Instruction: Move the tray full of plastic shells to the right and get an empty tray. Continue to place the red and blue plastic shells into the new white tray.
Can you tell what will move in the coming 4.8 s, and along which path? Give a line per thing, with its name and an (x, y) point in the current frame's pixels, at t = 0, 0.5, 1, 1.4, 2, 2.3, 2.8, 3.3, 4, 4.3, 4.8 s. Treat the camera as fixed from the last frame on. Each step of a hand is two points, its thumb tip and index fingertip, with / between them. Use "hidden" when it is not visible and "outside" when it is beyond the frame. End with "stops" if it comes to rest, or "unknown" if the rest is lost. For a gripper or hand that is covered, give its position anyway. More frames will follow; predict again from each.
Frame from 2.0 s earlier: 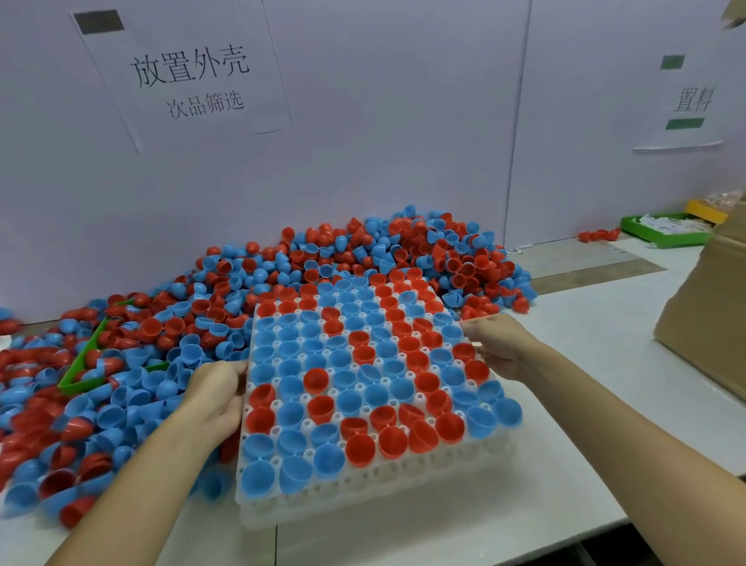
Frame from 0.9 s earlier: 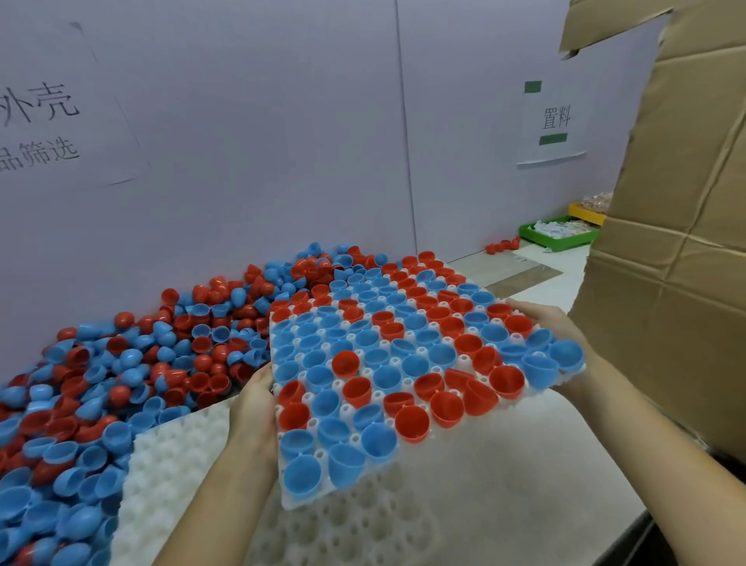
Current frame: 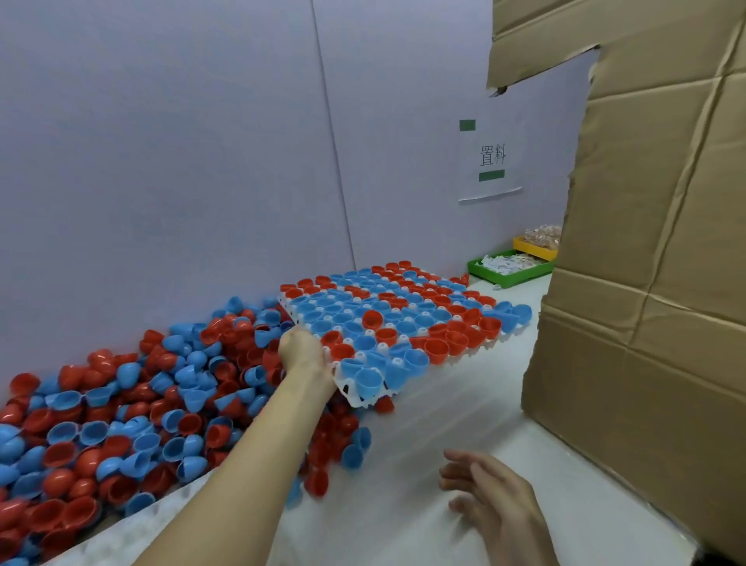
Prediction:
white tray filled with red and blue shells: (394, 312) (444, 335) (457, 340) (461, 342) (442, 343) stops
handful of red and blue shells: hidden hidden hidden hidden hidden hidden hidden hidden (269, 360) (266, 357) (220, 358)
left hand: (315, 330)/(328, 312) (371, 337)/(368, 329) (399, 353)/(407, 349) (413, 358)/(423, 358) (205, 442)/(226, 443) outside outside (276, 426)/(258, 348) (308, 405)/(298, 361) (287, 392)/(290, 366) (235, 345)/(228, 328)
right hand: (470, 467)/(444, 462) (463, 479)/(438, 484) (458, 485)/(436, 489) (457, 484)/(434, 486) (443, 492)/(420, 488) (317, 449)/(329, 416) (284, 386)/(316, 364) (338, 401)/(330, 378) (334, 400)/(327, 382) (333, 402)/(323, 384) (332, 402)/(321, 385)

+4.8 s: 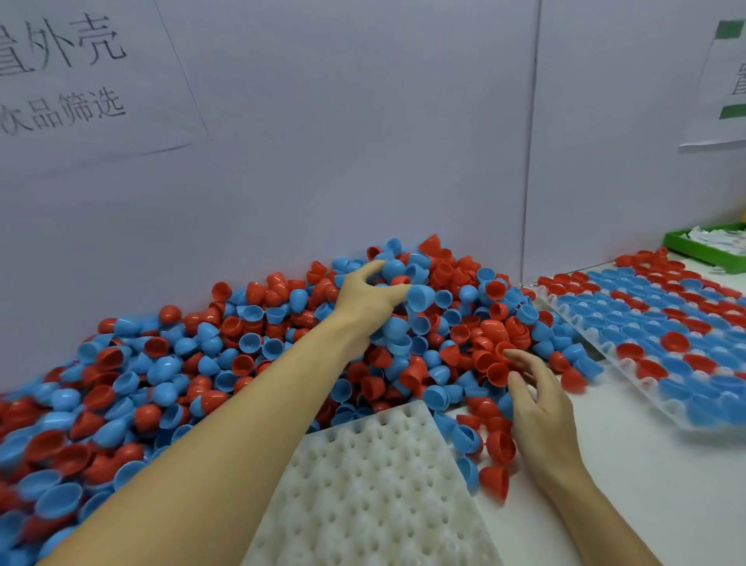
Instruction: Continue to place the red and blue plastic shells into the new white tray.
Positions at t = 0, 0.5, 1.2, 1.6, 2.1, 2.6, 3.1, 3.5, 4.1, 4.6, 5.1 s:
white plastic egg tray: (361, 502) (361, 502) (361, 502) (338, 535) (337, 540) (312, 545) outside stops
handful of red and blue shells: (399, 298) (186, 396) (113, 404) (84, 403) (86, 396) (85, 390) (100, 399) (69, 482) (59, 515) (14, 545) (10, 543)
blue hinged shell pair: hidden hidden hidden hidden hidden hidden hidden (130, 518) (207, 519) (237, 552) (248, 553)
left hand: (416, 287)/(411, 267) (209, 387)/(193, 362) (142, 401)/(127, 373) (115, 397)/(93, 370) (116, 389)/(98, 360) (117, 385)/(97, 359) (133, 401)/(116, 380) (105, 478)/(79, 455) (112, 498)/(71, 489) (65, 536)/(49, 506) (60, 533)/(43, 511)
right hand: (512, 371)/(501, 349) (508, 367)/(497, 355) (262, 400)/(241, 405) (248, 512)/(274, 430) (261, 476)/(274, 413) (249, 451)/(275, 400) (203, 422)/(206, 400) (110, 565)/(116, 520) (210, 495)/(192, 503) (217, 554)/(171, 523) (231, 550)/(226, 529)

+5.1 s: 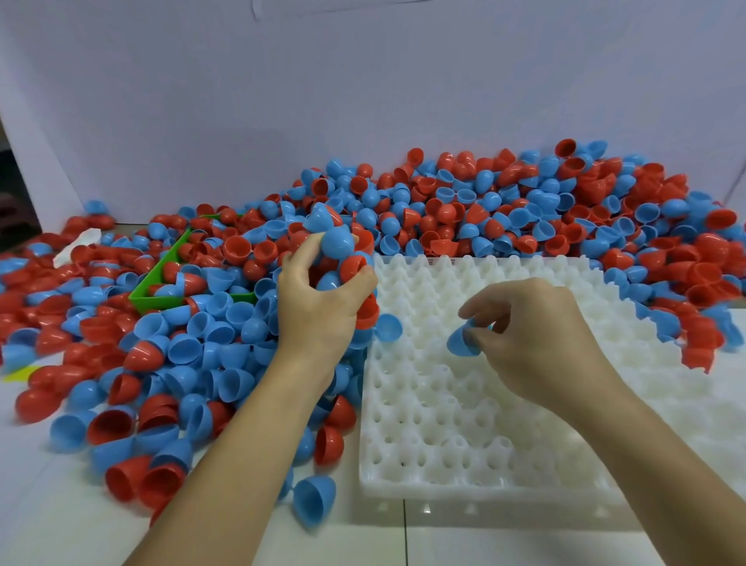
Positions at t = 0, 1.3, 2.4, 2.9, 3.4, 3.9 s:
handful of red and blue shells: (340, 257) (319, 250) (323, 251) (347, 241) (297, 235) (291, 235)
blue hinged shell pair: (466, 340) (391, 455) (389, 447) stops
blue hinged shell pair: (382, 329) (382, 329) (382, 329) (382, 329) (378, 331) (396, 310)
left hand: (372, 261)/(359, 245) (349, 247)/(339, 232) (350, 248)/(342, 235) (379, 247)/(372, 221) (330, 235)/(321, 222) (323, 234)/(313, 220)
right hand: (465, 326)/(461, 312) (421, 492)/(405, 462) (387, 375)/(387, 386) (420, 306)/(413, 307) (374, 281)/(427, 312) (388, 304)/(406, 323)

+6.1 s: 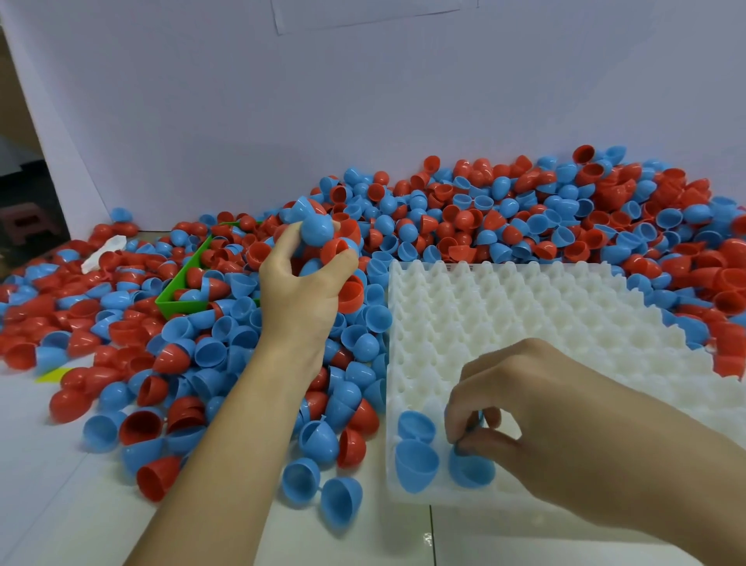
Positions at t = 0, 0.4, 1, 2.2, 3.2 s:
handful of red and blue shells: hidden (326, 244) (324, 245) (358, 248) (341, 259)
red hinged shell pair: hidden hidden hidden (379, 307) (485, 367)
right hand: (452, 445)/(428, 417) (437, 455)/(404, 411) (468, 446)/(452, 434) (365, 294)/(386, 276) (496, 340)/(484, 365)

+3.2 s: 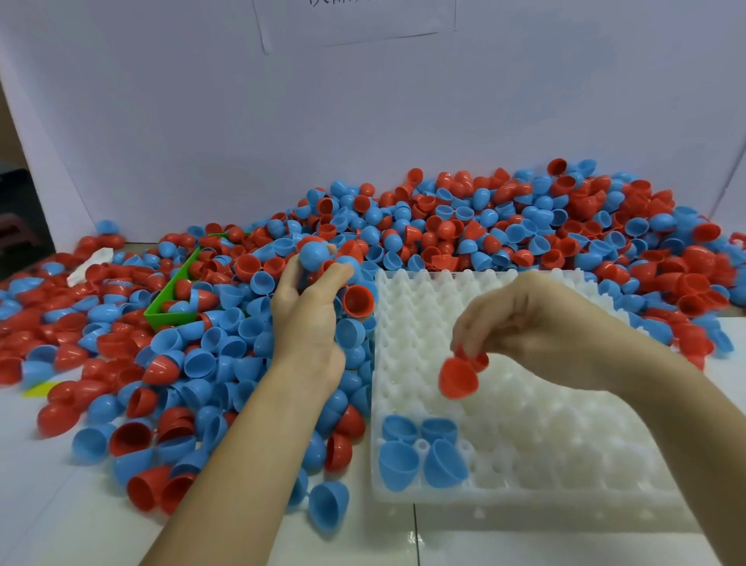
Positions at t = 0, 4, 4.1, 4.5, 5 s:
handful of red and blue shells: (326, 271) hidden (341, 267) stops
red hinged shell pair: (463, 371) (489, 454) stops
right hand: (473, 346)/(461, 369) (444, 434)/(434, 420) (440, 439)/(426, 424) (428, 463)/(416, 434) (370, 441)/(380, 423)

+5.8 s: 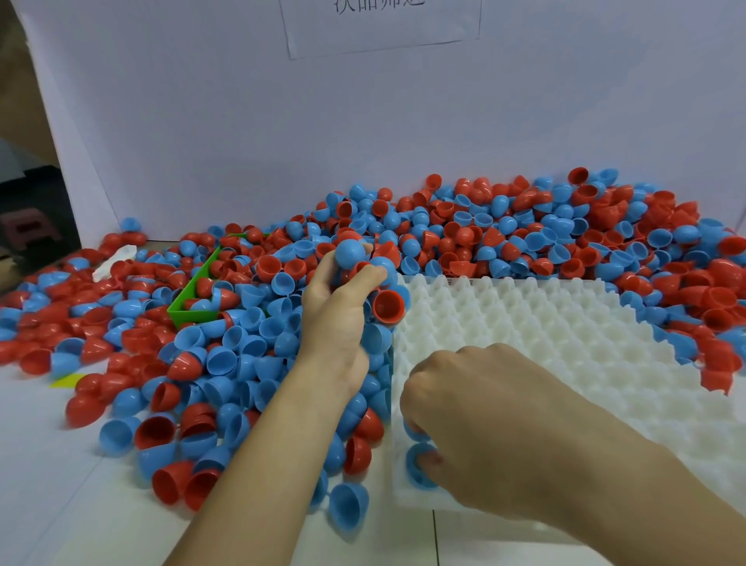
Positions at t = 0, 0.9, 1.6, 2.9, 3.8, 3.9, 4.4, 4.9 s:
handful of red and blue shells: (364, 271) (391, 282) (371, 290) (365, 293) (359, 284) (359, 283) (356, 285) (341, 285)
blue hinged shell pair: hidden (402, 347) (389, 333) (559, 463) stops
red hinged shell pair: (388, 306) (416, 308) (403, 297) (417, 353) (415, 354) (415, 353) (389, 270) (359, 282)
left hand: (386, 266)/(380, 251) (412, 278)/(406, 263) (386, 277)/(380, 266) (373, 272)/(365, 266) (367, 266)/(362, 259) (367, 265)/(362, 255) (364, 280)/(366, 268) (352, 270)/(354, 262)
right hand: (411, 437)/(445, 435) (407, 315)/(402, 333) (387, 328)/(391, 344) (534, 467)/(556, 464) (401, 382)/(406, 352) (401, 380)/(413, 357) (375, 302)/(379, 264) (358, 276)/(350, 265)

